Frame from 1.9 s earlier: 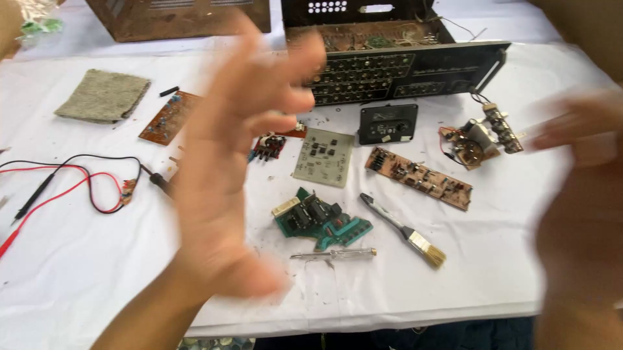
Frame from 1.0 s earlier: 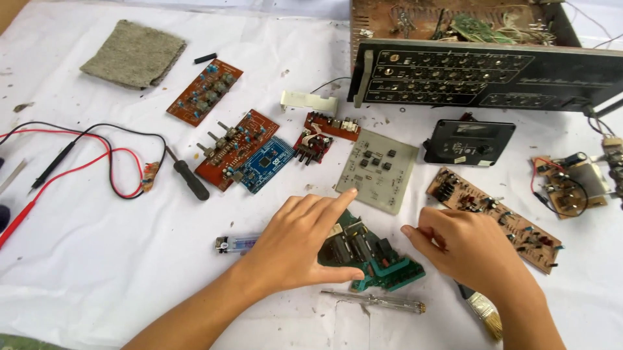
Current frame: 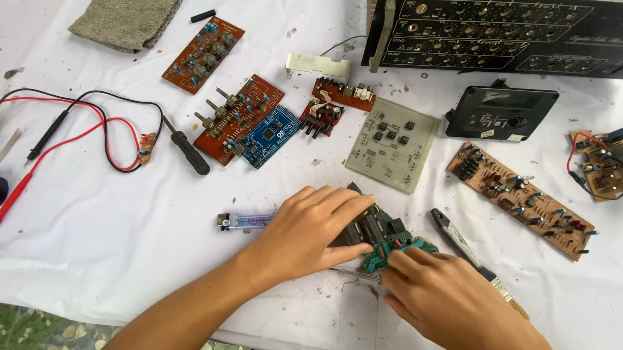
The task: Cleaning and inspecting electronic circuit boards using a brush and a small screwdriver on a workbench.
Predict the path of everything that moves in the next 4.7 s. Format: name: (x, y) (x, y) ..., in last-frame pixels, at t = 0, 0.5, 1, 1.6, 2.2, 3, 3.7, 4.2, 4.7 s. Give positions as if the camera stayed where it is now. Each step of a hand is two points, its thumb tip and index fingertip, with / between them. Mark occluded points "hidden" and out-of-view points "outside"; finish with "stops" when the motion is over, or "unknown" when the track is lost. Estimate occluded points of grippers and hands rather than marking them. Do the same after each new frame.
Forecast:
green irregular circuit board: (378, 233) (372, 233) (381, 225) (391, 236) (322, 168) (331, 181) (364, 206) (383, 201) (371, 219)
black-handled paintbrush: (482, 267) (482, 267) (482, 267) (557, 210) (504, 191) (462, 244) (471, 231) (559, 228) (472, 216)
left hand: (369, 247)/(370, 202) (374, 262)/(368, 201) (368, 242)/(366, 198) (361, 242)/(362, 217) (301, 192)/(324, 172) (306, 212)/(315, 199) (345, 201)/(379, 181) (361, 214)/(355, 174) (366, 229)/(361, 192)
right hand: (386, 297)/(401, 288) (393, 289)/(406, 283) (454, 215)/(470, 220) (588, 208)/(568, 195) (529, 199)/(530, 190) (484, 245)/(474, 232) (518, 263)/(492, 244) outside/(600, 227) (478, 200)/(461, 205)

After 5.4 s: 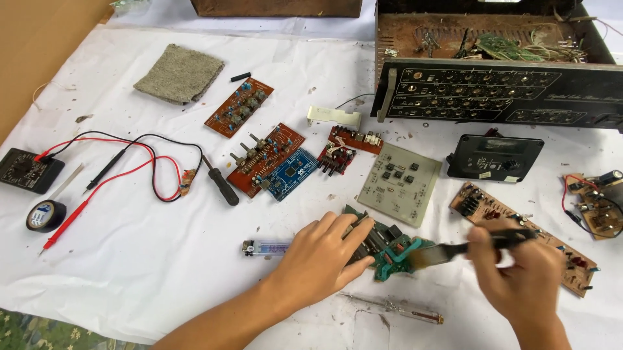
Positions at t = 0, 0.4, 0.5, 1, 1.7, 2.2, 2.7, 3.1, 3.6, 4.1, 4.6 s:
black-handled paintbrush: (469, 248) (471, 262) (460, 258) (465, 257) (485, 252) (481, 244) (464, 248) (475, 250) (463, 253) (469, 256) (471, 256)
right hand: (474, 234)/(467, 242) (475, 247)/(473, 255) (466, 244)/(464, 251) (473, 244)/(469, 249) (487, 234)/(478, 247) (487, 227)/(479, 240) (489, 234)/(472, 241) (483, 233)/(473, 245) (471, 240)/(466, 244) (475, 241)/(466, 246) (476, 235)/(469, 253)

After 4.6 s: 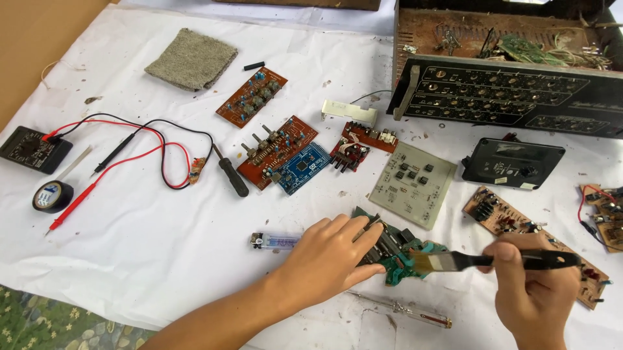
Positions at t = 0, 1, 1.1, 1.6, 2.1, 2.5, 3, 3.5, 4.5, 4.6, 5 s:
black-handled paintbrush: (485, 261) (482, 253) (458, 250) (470, 264) (462, 266) (477, 253) (472, 262) (477, 261) (486, 254) (469, 252) (489, 265)
left hand: (383, 269)/(377, 226) (383, 268)/(365, 241) (383, 268)/(364, 242) (383, 267)/(366, 240) stops
right hand: (492, 240)/(482, 257) (498, 241)/(485, 246) (481, 242)/(470, 245) (492, 254)/(478, 258) (481, 247)/(470, 256) (491, 249)/(480, 250) (481, 257)/(473, 259) (485, 249)/(474, 258) (507, 238)/(491, 249) (479, 239)/(469, 249) (502, 246)/(490, 258)

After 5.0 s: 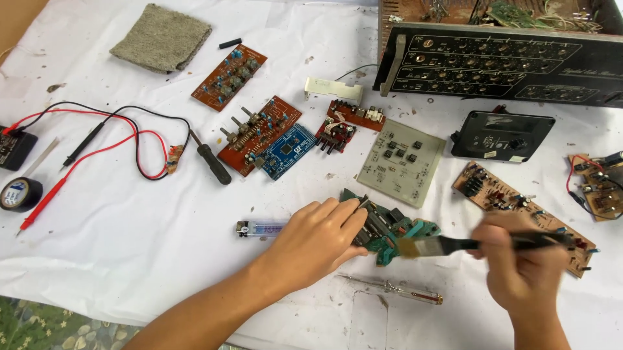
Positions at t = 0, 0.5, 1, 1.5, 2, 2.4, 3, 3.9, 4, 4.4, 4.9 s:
black-handled paintbrush: (477, 244) (466, 234) (482, 230) (474, 228) (400, 282) (432, 258) (464, 246) (441, 243) (441, 249) (422, 271) (403, 274)
left hand: (366, 255)/(356, 223) (364, 254)/(358, 218) (364, 255)/(357, 218) (366, 281)/(369, 202) (340, 212)/(362, 202) (346, 226)/(366, 198) (356, 237)/(367, 183) (373, 244)/(366, 202) (373, 244)/(367, 202) stops
right hand: (490, 224)/(478, 237) (493, 211)/(480, 230) (508, 211)/(494, 224) (501, 211)/(487, 226) (397, 294)/(390, 282) (443, 280)/(428, 261) (462, 244)/(447, 237) (446, 245)/(436, 245) (439, 252)/(432, 252) (405, 294)/(415, 275) (376, 296)/(398, 277)

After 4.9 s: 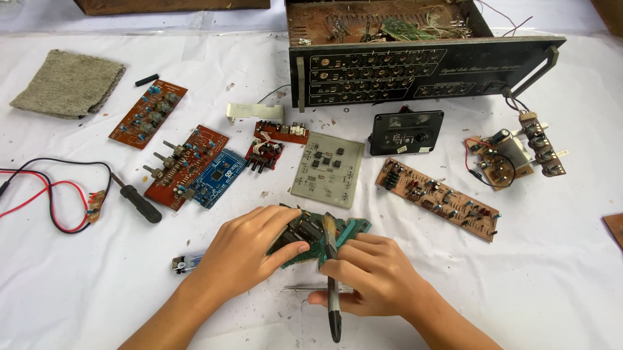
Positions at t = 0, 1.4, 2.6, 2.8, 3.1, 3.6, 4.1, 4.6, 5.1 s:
black-handled paintbrush: (332, 272) (345, 272) (347, 263) (427, 246) (514, 173) (447, 188) (431, 195) (423, 198) (440, 192)
right hand: (310, 299)/(329, 275) (328, 273)/(332, 259) (329, 268)/(337, 256) (409, 234)/(404, 238) (490, 163)/(485, 167) (431, 183)/(452, 207) (426, 202)/(420, 181) (418, 204)/(429, 188) (417, 223)/(436, 174)

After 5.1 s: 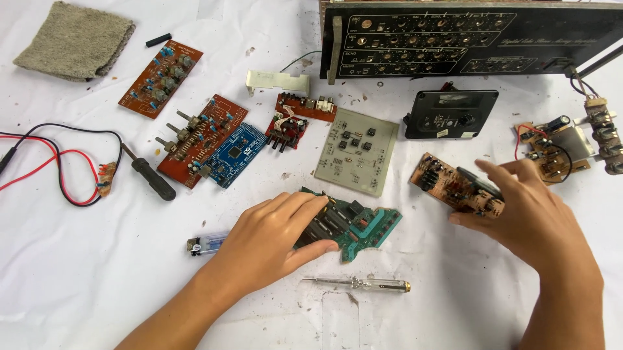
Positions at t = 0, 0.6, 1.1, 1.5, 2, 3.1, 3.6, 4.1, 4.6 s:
black-handled paintbrush: (484, 186) (529, 202) (477, 224) (478, 203) (440, 207) (406, 229) (416, 245) (449, 218) (454, 228)
long tan circuit board: (473, 194) (472, 239) (473, 222) (482, 222) stops
left hand: (335, 246)/(324, 200) (335, 246)/(324, 202) (336, 250)/(326, 201) (337, 251)/(326, 199) (334, 253)/(326, 200) (337, 239)/(333, 198) (338, 240)/(331, 199) (335, 235)/(331, 198) (328, 232)/(338, 200)
right hand: (454, 219)/(480, 165) (476, 226)/(474, 196) (461, 245)/(449, 207) (506, 184)/(463, 196) (427, 194)/(420, 204) (390, 227)/(399, 229) (393, 233)/(406, 234) (423, 204)/(429, 213) (428, 213)/(433, 215)

